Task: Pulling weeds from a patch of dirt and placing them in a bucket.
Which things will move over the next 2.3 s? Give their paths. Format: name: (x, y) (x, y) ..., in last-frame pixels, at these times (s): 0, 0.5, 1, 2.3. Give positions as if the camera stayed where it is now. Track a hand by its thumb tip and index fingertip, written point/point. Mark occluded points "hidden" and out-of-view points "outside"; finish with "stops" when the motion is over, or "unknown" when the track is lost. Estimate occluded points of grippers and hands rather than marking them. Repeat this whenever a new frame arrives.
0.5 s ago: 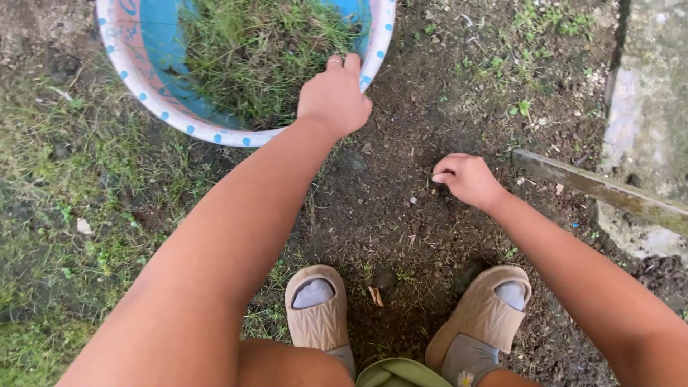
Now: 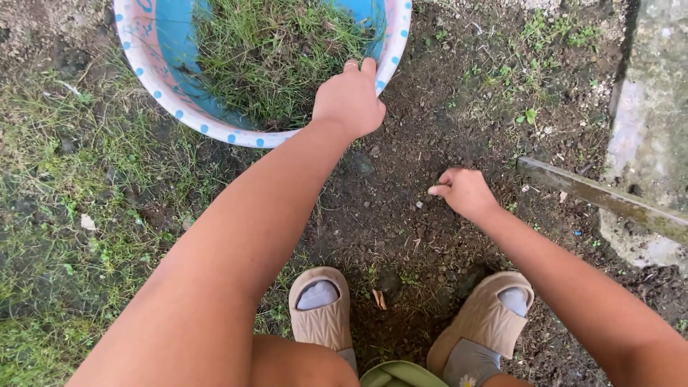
blue and pink polka-dot basin of weeds: (262, 38) (262, 23) (258, 5) (264, 3)
left hand: (374, 105)/(362, 72) (375, 103)/(365, 75) (361, 101)/(355, 78) (359, 97)/(355, 66)
right hand: (434, 188)/(441, 186) (437, 106)/(443, 104) (498, 64)/(502, 59) (466, 73)/(472, 62)

